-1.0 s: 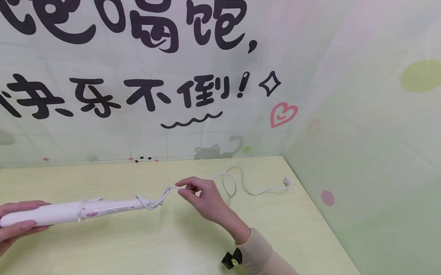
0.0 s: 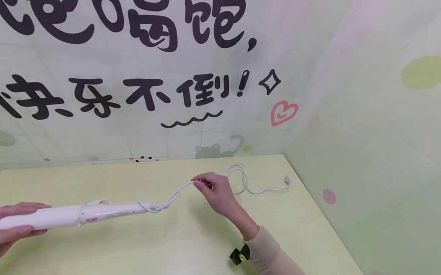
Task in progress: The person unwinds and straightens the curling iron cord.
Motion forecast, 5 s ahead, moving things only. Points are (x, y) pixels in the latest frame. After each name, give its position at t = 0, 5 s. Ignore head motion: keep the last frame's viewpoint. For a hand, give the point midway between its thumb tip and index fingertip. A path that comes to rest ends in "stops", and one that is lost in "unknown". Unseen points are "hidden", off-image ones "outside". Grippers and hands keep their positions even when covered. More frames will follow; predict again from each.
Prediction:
white curling iron: (72, 216) (69, 207)
left hand: (32, 217) (28, 206)
right hand: (187, 182) (185, 192)

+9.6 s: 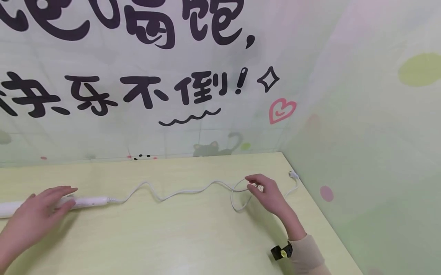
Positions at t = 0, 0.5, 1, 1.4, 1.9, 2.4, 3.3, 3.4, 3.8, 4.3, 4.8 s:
left hand: (71, 195) (76, 203) (76, 204) (78, 203) (79, 203) (77, 203) stops
right hand: (240, 182) (255, 175) (250, 178) (248, 181) (250, 184) (259, 172) (271, 170) (272, 170) (275, 170) (271, 173) (273, 169)

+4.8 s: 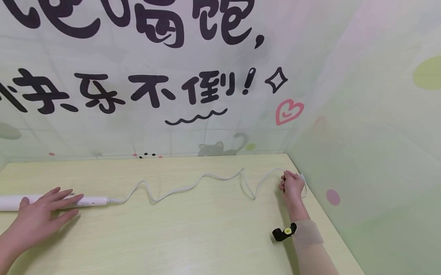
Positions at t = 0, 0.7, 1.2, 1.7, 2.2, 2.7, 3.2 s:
left hand: (81, 201) (80, 201) (79, 202) (76, 202) (80, 199) (108, 196) (100, 202)
right hand: (278, 171) (289, 184) (276, 177) (277, 177) (279, 176) (254, 173) (241, 183)

